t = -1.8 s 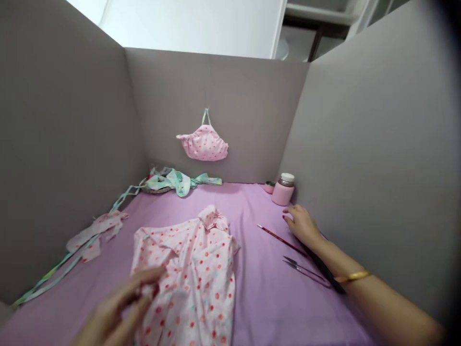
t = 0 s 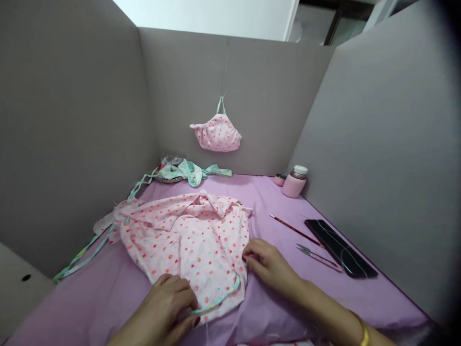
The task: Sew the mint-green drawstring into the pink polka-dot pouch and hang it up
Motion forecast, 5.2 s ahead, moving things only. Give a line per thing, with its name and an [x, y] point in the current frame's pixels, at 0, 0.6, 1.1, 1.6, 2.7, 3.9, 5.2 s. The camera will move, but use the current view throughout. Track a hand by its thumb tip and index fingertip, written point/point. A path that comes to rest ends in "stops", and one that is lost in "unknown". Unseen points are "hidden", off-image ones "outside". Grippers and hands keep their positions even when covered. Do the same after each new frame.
left hand: [199, 314]/[197, 319] [214, 304]/[220, 313] [194, 222]/[197, 211] [167, 199]/[168, 206] [197, 241]/[201, 241] unknown
right hand: [248, 258]/[244, 262] [211, 238]/[201, 230] [212, 197]/[213, 197] [229, 192]/[225, 194] [209, 249]/[205, 251] [210, 251]/[224, 270] [248, 158]/[273, 156]

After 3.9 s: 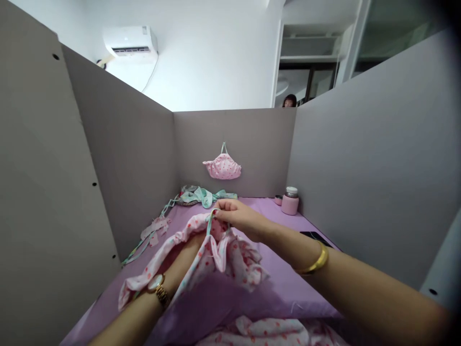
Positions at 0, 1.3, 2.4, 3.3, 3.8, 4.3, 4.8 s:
pink polka-dot pouch with mint-green drawstring: [209, 245] [218, 253] [217, 242] [213, 285] [203, 281] [218, 276] [235, 253]
right hand: [214, 218]/[218, 220] [227, 182]/[233, 181] [219, 176]/[216, 179] [168, 235]/[172, 234] [177, 238]/[174, 238] [218, 193]/[218, 191] [219, 184]/[224, 181]

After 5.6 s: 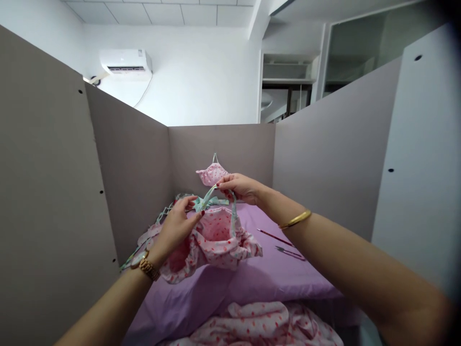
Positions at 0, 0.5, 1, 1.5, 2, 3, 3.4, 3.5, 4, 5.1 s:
pink polka-dot pouch with mint-green drawstring: [215, 245] [228, 255] [214, 254] [222, 260] [216, 266] [212, 248] [212, 256] [212, 260] [219, 260] [209, 258]
left hand: [201, 212]/[200, 200] [228, 219]/[234, 221] [160, 234]/[157, 237] [216, 243]/[222, 240] [188, 252]/[191, 242] [169, 266]/[174, 272] [184, 245]/[185, 244] [191, 233]/[188, 229] [199, 227]/[197, 229] unknown
right hand: [216, 189]/[220, 188] [212, 191]/[213, 190] [250, 205]/[248, 209] [231, 240]/[225, 238] [243, 251]/[241, 240] [261, 249]/[256, 252] [255, 236]/[256, 236] [239, 226]/[241, 223] [229, 226]/[230, 229] [246, 272]/[240, 263]

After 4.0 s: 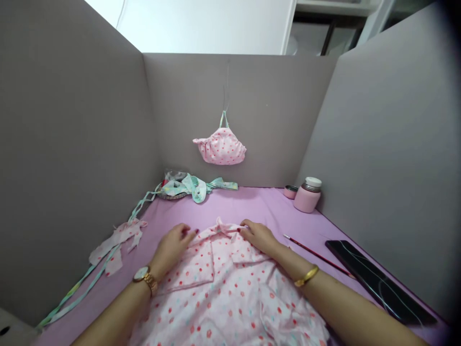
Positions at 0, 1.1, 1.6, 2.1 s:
pink polka-dot pouch with mint-green drawstring: [227, 290] [212, 315] [222, 334] [227, 324]
right hand: [242, 230]/[243, 232] outside outside outside

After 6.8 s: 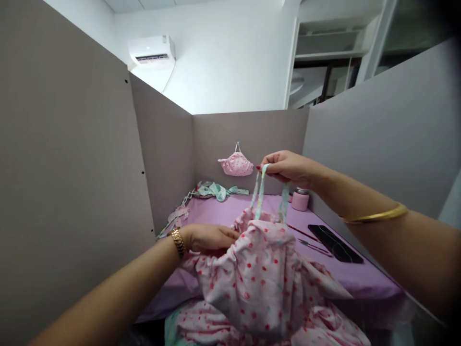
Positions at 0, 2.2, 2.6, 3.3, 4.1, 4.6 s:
pink polka-dot pouch with mint-green drawstring: [259, 279] [236, 242] [237, 246] [229, 241] [258, 269] [254, 291]
left hand: [243, 242]/[248, 246] [223, 228]/[230, 225] [226, 231]/[229, 228] [233, 245]/[239, 227] [239, 243]/[248, 249] [238, 234]/[233, 211]
right hand: [259, 173]/[266, 174] [241, 167]/[238, 170] unknown

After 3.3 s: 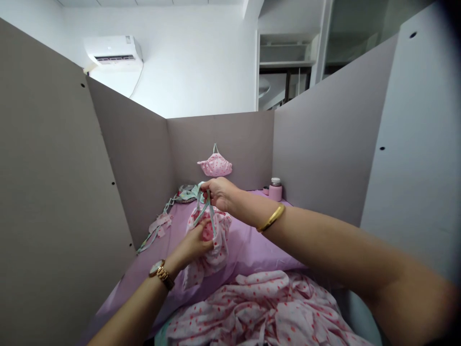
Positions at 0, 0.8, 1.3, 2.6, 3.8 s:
pink polka-dot pouch with mint-green drawstring: [210, 240] [236, 259] [233, 280] [232, 297] [234, 295]
left hand: [216, 243]/[220, 225] [219, 240]/[228, 243] [217, 231]/[210, 209] [226, 248]/[227, 251] [229, 247]/[231, 247]
right hand: [196, 179]/[195, 182] [224, 176]/[226, 173] [219, 195]/[218, 193] [265, 267]/[252, 254] [255, 255]/[257, 262]

